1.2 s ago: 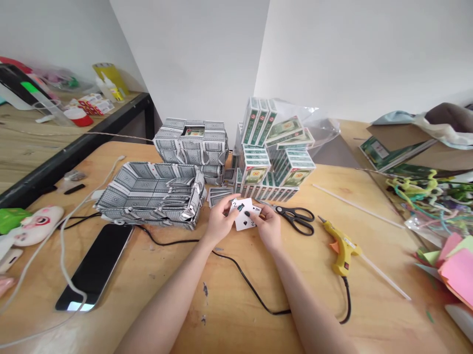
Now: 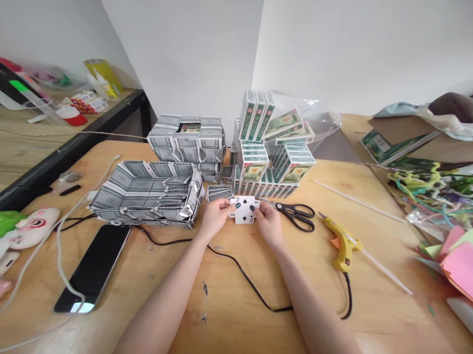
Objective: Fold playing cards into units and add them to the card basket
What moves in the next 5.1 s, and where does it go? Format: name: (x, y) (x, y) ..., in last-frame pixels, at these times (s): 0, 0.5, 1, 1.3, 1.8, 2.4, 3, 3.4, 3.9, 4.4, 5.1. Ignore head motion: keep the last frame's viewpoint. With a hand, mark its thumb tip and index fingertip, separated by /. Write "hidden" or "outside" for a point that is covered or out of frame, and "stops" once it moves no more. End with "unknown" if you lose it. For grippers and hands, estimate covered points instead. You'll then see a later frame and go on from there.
left hand: (237, 206)/(236, 209) (238, 205)/(235, 208) (237, 204)/(237, 205) (237, 203)/(237, 205) (235, 202)/(237, 204) (235, 207)/(237, 204) (239, 210)/(241, 203) (241, 209)/(240, 205) (239, 207)/(234, 213) (234, 205)/(229, 217) (235, 204)/(230, 222)
right hand: (252, 207)/(250, 207) (250, 208)/(247, 204) (250, 209)/(246, 206) (250, 209)/(246, 207) (250, 208)/(247, 206) (252, 208)/(249, 207) (251, 209)/(250, 209) (250, 210)/(251, 212) (250, 210)/(250, 212) (246, 212)/(249, 217) (247, 211)/(249, 217)

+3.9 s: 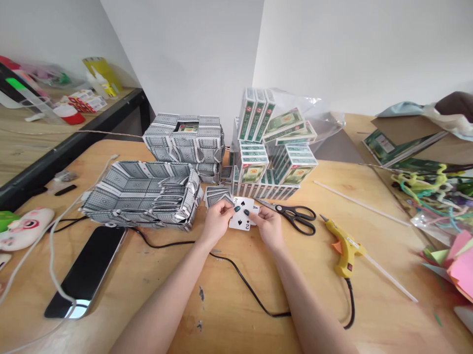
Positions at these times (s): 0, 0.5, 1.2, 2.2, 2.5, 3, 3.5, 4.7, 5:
left hand: (237, 209)/(232, 215) (232, 207)/(227, 220) (233, 206)/(228, 224) (238, 212)/(233, 223) (236, 211)/(238, 209) (236, 211)/(233, 214) (231, 208)/(231, 210) (233, 211)/(241, 206) (233, 212)/(242, 206)
right hand: (248, 213)/(249, 215) (245, 215)/(247, 220) (245, 214)/(248, 220) (253, 209)/(253, 210) (251, 210)/(251, 211) (249, 211)/(247, 211) (251, 210)/(244, 202) (251, 211)/(247, 209) (251, 212)/(247, 206)

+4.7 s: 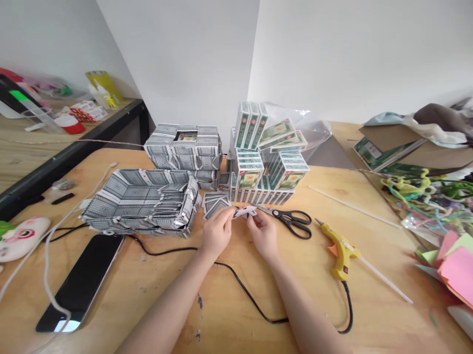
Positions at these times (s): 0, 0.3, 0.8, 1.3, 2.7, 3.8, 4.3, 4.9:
right hand: (249, 216)/(245, 214) (248, 217)/(245, 212) (250, 216)/(246, 220) (254, 215)/(249, 218) (248, 218)/(245, 223) (249, 217)/(245, 216) (250, 219)/(251, 226) (252, 216)/(250, 212)

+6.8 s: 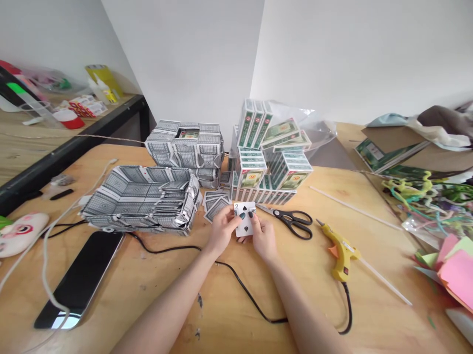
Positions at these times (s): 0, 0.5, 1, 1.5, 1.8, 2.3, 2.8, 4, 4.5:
pair of playing cards (two of spades on top): (245, 218) (233, 224) (233, 222) (243, 216) (242, 218) (245, 221) stops
left hand: (244, 218)/(245, 213) (244, 216)/(247, 215) (246, 214)/(243, 211) (235, 210)/(236, 203) (235, 210)/(237, 207) (238, 213)/(240, 209) stops
right hand: (251, 215)/(242, 227) (237, 227)/(236, 238) (241, 224)/(246, 238) (249, 217)/(243, 213) (250, 215)/(248, 206) (254, 216)/(252, 212) (254, 216)/(252, 214) (253, 216)/(250, 212) (253, 217)/(252, 215)

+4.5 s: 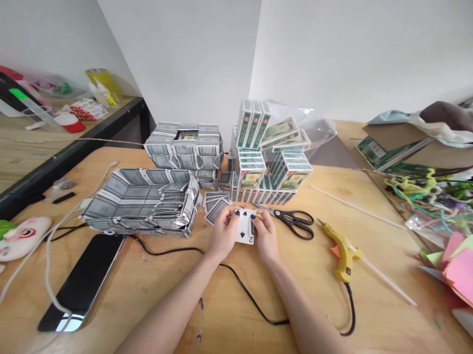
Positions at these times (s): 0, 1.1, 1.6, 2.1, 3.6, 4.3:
left hand: (238, 215)/(240, 211) (238, 216)/(243, 214) (237, 217)/(242, 215) (233, 216)/(238, 216) (238, 212)/(238, 222) (241, 215)/(243, 221)
right hand: (253, 218)/(253, 216) (253, 218)/(252, 217) (252, 219)/(252, 220) (251, 221)/(251, 219) (245, 218)/(246, 225) (249, 226)/(243, 223)

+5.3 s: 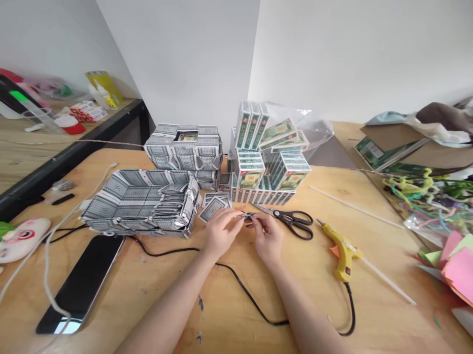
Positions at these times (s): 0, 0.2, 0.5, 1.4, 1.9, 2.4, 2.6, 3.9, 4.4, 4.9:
left hand: (241, 220)/(244, 216) (241, 221)/(244, 214) (241, 223)/(246, 217) (237, 226)/(246, 218) (241, 225)/(246, 215) (239, 216)/(243, 214) (237, 216)/(241, 213) (238, 216)/(240, 210) (237, 213)/(238, 212) (235, 210)/(234, 216)
right hand: (254, 220)/(253, 219) (256, 221)/(252, 220) (253, 221)/(250, 219) (254, 218)/(254, 218) (254, 217)/(254, 215) (254, 219)/(250, 212) (254, 220)/(249, 211) (247, 218)/(245, 214) stops

